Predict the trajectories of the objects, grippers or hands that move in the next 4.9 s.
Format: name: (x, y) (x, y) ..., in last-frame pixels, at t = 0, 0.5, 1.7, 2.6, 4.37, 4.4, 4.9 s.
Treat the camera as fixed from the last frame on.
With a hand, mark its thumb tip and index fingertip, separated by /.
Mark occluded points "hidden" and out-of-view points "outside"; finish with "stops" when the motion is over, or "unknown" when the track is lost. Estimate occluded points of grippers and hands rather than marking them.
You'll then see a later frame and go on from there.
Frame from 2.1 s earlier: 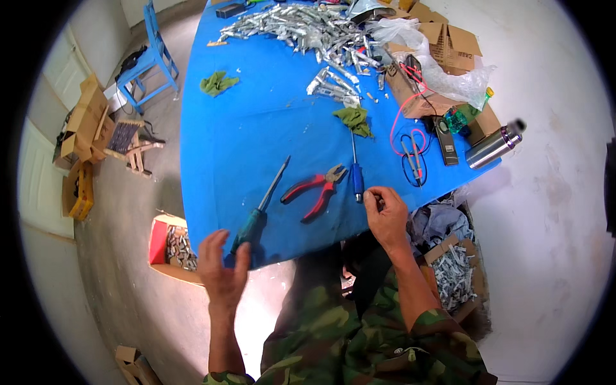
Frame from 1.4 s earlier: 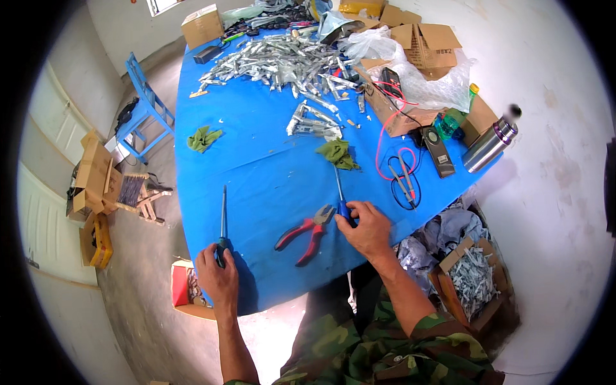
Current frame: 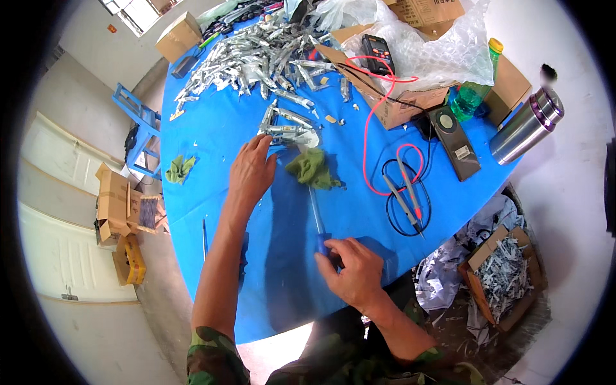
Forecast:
long metal bracket: (289, 140) (284, 162) (311, 323) (338, 338) (390, 313) (392, 314) (408, 332)
small flat metal piece: hidden hidden hidden hidden (332, 340) (326, 338) (280, 319)
left hand: (272, 156)/(270, 139) (273, 170)/(272, 162) (299, 335)/(312, 323) (333, 357)/(331, 348) (320, 349)/(322, 348) (314, 346)/(316, 346) (274, 331)/(277, 325)
right hand: (321, 255)/(329, 248) (325, 254)/(332, 248) (319, 330)/(320, 318) (340, 350)/(340, 339) (400, 314)/(389, 310) (402, 314)/(390, 309) (419, 329)/(401, 319)

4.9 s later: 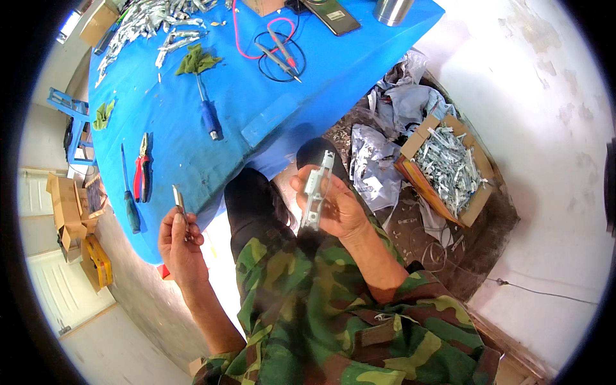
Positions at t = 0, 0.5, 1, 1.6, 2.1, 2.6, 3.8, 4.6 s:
long metal bracket: (317, 191) (345, 188) (351, 176) (290, 189) (277, 215) (277, 215) (271, 206) (271, 208)
small flat metal piece: (179, 200) (172, 159) hidden hidden hidden hidden hidden hidden
small silver cylindrical motor: (312, 183) (336, 181) (347, 170) (312, 188) (283, 203) (280, 203) (280, 207) (280, 222)
left hand: (175, 216)/(179, 210) (169, 182)/(168, 171) (335, 171)/(319, 145) (295, 207)/(287, 191) (271, 208)/(275, 203) (266, 207)/(273, 204) (270, 222)/(265, 207) (262, 221)/(269, 212)
right hand: (326, 179)/(300, 171) (351, 178)/(328, 168) (360, 171)/(341, 160) (297, 192)/(295, 186) (290, 193)/(283, 194) (288, 192)/(283, 196) (277, 220)/(278, 204) (283, 221)/(279, 209)

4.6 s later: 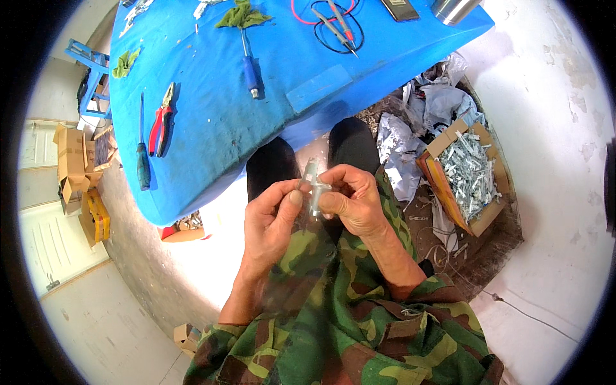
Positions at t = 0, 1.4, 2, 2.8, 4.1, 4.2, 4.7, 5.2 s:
long metal bracket: (310, 180) (278, 173) (267, 175) (348, 95) hidden hidden hidden hidden
small silver cylindrical motor: (319, 197) (320, 186) (327, 182) (364, 169) (356, 221) (347, 228) (319, 263) (306, 270)
left hand: (299, 193)/(306, 184) (268, 182)/(275, 171) (260, 184)/(266, 174) (342, 126)/(335, 95) (330, 249)/(333, 234) (333, 252)/(337, 237) (301, 268)/(297, 263) (301, 280)/(297, 276)
right hand: (323, 197)/(318, 182) (312, 193)/(311, 178) (313, 188)/(328, 174) (356, 167)/(351, 168) (353, 236)/(344, 207) (346, 245)/(339, 215) (320, 273)/(303, 254) (308, 280)/(293, 254)

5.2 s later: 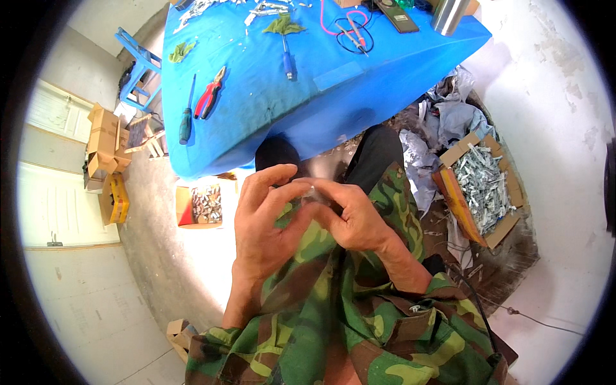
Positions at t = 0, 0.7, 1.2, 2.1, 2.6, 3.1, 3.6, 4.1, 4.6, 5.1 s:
small silver cylindrical motor: (311, 194) (315, 196) (313, 199) (305, 193) (321, 185) (325, 179) (325, 182) (317, 186) (332, 175) (341, 156)
left hand: (305, 204)/(302, 188) (305, 198)/(303, 191) (301, 200)/(303, 194) (294, 192)/(292, 189) (231, 166)/(235, 165) (296, 183)/(295, 178) (312, 188)/(313, 174) (304, 180)/(301, 182) (261, 161)/(260, 161) (328, 150)/(331, 142)
right hand: (312, 211)/(302, 182) (314, 214)/(308, 189) (317, 211)/(308, 190) (314, 205)/(309, 182) (321, 195)/(320, 176) (324, 186)/(325, 165) (325, 187)/(329, 170) (324, 194)/(323, 177) (331, 182)/(337, 165) (347, 164)/(347, 148)

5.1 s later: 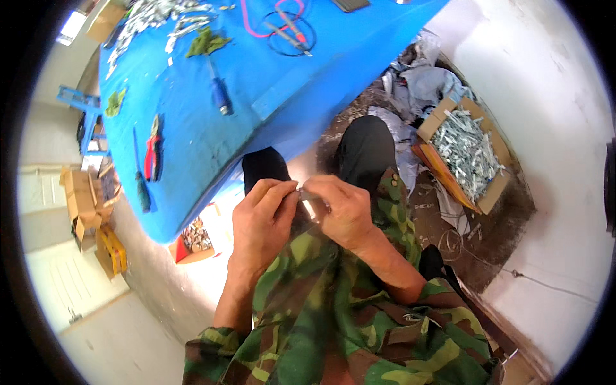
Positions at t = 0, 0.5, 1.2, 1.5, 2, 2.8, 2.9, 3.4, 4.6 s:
small silver cylindrical motor: (307, 195) (327, 172) (403, 191) hidden hidden (349, 185) (346, 186) (342, 175) (324, 187)
left hand: (291, 194)/(292, 184) (312, 163)/(317, 161) (396, 195)/(396, 183) (390, 213)/(388, 209) (316, 127)/(312, 109) (336, 178)/(338, 176) (331, 176)/(335, 175) (336, 188)/(338, 176) (319, 194)/(314, 193)
right hand: (316, 197)/(311, 185) (334, 185)/(340, 173) (384, 191)/(390, 178) (377, 192)/(381, 183) (371, 197)/(373, 184) (363, 189)/(348, 172) (358, 190)/(344, 174) (352, 179)/(339, 168) (331, 190)/(320, 179)

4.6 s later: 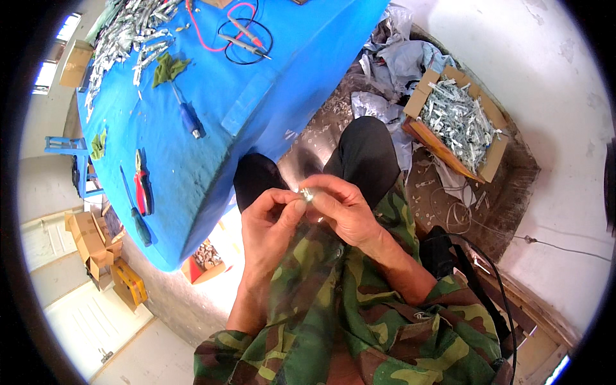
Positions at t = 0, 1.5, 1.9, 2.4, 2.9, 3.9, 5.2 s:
small silver cylindrical motor: (307, 194) (278, 186) (243, 195) (221, 207) (194, 181) (203, 170) (228, 153)
left hand: (302, 203)/(298, 202) (257, 216)/(252, 213) (245, 218)/(240, 214) (218, 224)/(219, 225) (184, 228)/(186, 229) (199, 187)/(199, 186) (213, 184)/(204, 170)
right hand: (314, 196)/(301, 186) (287, 176)/(269, 184) (251, 186)/(242, 192) (225, 201)/(224, 199) (199, 173)/(195, 174) (210, 162)/(203, 161) (247, 168)/(238, 173)

